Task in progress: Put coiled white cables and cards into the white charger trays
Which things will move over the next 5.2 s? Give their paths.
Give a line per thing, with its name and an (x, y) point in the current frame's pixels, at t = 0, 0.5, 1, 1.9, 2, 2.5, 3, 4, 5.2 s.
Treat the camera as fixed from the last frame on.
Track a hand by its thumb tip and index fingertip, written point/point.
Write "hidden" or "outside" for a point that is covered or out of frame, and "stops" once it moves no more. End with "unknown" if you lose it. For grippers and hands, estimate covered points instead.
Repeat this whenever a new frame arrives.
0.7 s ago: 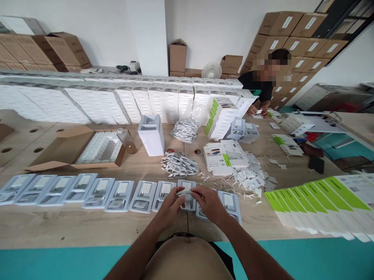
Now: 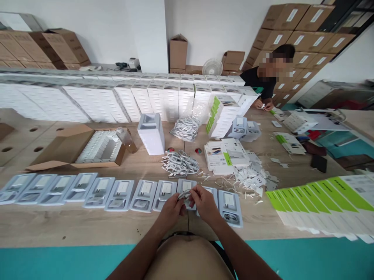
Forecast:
coiled white cable: (186, 196) (188, 196) (187, 196) (189, 198) (189, 201) (185, 204) stops
coiled white cable: hidden hidden hidden hidden hidden hidden hidden (186, 177) (195, 184)
left hand: (185, 198)/(185, 203) (187, 199)/(188, 203) (184, 199)/(183, 204) (183, 208)/(184, 209) (182, 208)/(183, 210) (181, 209)/(184, 207) (183, 200)/(187, 196) (190, 183)/(187, 180) (199, 189)/(199, 191)
right hand: (191, 190)/(190, 195) (194, 191)/(192, 195) (191, 200)/(194, 193) (198, 196)/(197, 196) (196, 199)/(194, 199) (188, 203)/(189, 203) (197, 209)/(191, 204) (201, 166)/(203, 149) (200, 180)/(198, 185)

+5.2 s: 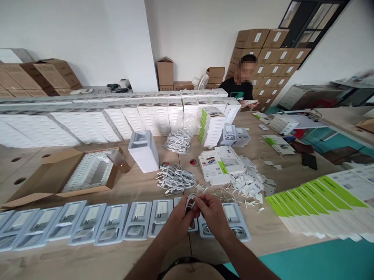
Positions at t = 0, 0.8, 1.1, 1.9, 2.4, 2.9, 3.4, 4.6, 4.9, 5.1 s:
coiled white cable: (191, 202) (188, 211) (187, 209) (185, 215) (187, 217) (189, 217) (163, 230) (163, 235) stops
left hand: (196, 208)/(196, 210) (189, 218)/(187, 214) (191, 208)/(189, 214) (185, 204)/(189, 217) (191, 216)/(189, 220) (169, 226)/(170, 224) (155, 241)/(159, 224) (143, 260)/(144, 236) (144, 229)/(139, 217) (154, 209)/(152, 204)
right hand: (196, 197)/(195, 203) (195, 212)/(192, 208) (194, 205)/(195, 207) (190, 206)/(189, 212) (192, 212)/(193, 211) (191, 217)/(192, 214) (167, 226)/(167, 225) (182, 183)/(182, 186) (180, 181)/(178, 182) (178, 178)/(179, 182)

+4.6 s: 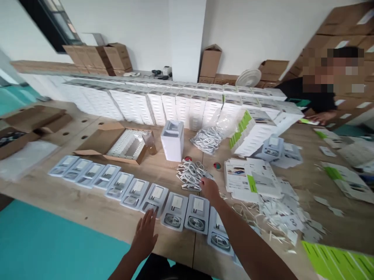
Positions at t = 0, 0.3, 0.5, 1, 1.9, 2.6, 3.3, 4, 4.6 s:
coiled white cable: (200, 182) (200, 182) (199, 180) (157, 184) (158, 181) (147, 195) (142, 201) (148, 205) (148, 207)
left hand: (152, 232)/(157, 214) (160, 210)/(158, 198) (172, 197)/(171, 191) (157, 179)/(161, 182) (155, 173)/(157, 184) (144, 189)/(147, 199) (139, 205)/(145, 197) (146, 206)/(144, 212) (145, 207)/(146, 211)
right hand: (202, 182)/(201, 184) (202, 180)/(199, 180) (200, 177)/(199, 180) (159, 186)/(164, 178) (168, 177)/(168, 178) (150, 193)/(151, 198) (150, 201)/(158, 192) (153, 202)/(153, 207) (152, 209)/(156, 202)

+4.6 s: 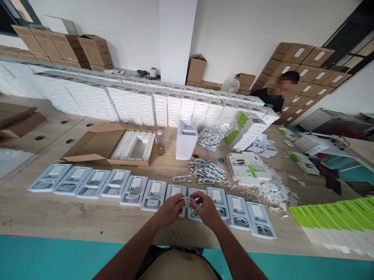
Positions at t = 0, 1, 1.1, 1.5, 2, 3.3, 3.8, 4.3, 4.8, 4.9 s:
coiled white cable: (187, 201) (174, 209) stops
coiled white cable: (182, 179) (182, 179) (182, 179) (182, 179) (182, 179) (172, 199) (177, 197) (177, 202) stops
left hand: (185, 200)/(186, 205) (165, 210)/(170, 207) (168, 217)/(174, 214) (170, 216)/(173, 214) (162, 210)/(164, 200) (165, 193)/(167, 201) (172, 203)/(174, 193) (171, 202)/(175, 205) (175, 199)/(179, 203) (175, 200)/(179, 204)
right hand: (191, 201)/(191, 195) (180, 206)/(179, 206) (180, 206)/(177, 206) (179, 218)/(175, 213) (187, 179)/(184, 176) (173, 193)/(174, 197) (181, 195)/(178, 191) (184, 198)/(184, 202) (180, 195)/(180, 198) (179, 197)/(180, 200)

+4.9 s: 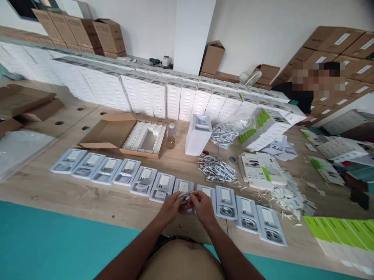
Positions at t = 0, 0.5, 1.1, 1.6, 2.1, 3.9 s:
coiled white cable: (185, 198) (180, 197) (164, 191) (161, 196) stops
left hand: (185, 196)/(188, 200) (177, 195)/(178, 200) (147, 192)/(151, 184) (152, 208)/(160, 199) (138, 207)/(145, 194) (110, 196)/(111, 196)
right hand: (190, 193)/(189, 196) (183, 196)/(184, 199) (169, 193)/(167, 191) (162, 205)/(158, 202) (211, 179)/(209, 178) (112, 185)/(114, 191)

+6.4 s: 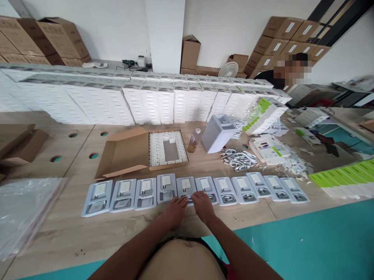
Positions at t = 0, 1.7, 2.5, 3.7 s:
coiled white cable: hidden (245, 169) (186, 194) (178, 195)
left hand: (182, 219)/(191, 204) (235, 186)/(231, 190) (181, 190)/(178, 203) (177, 196)/(178, 203)
right hand: (194, 201)/(190, 199) (249, 172)/(242, 171) (196, 194)/(197, 197) (186, 194)/(183, 192)

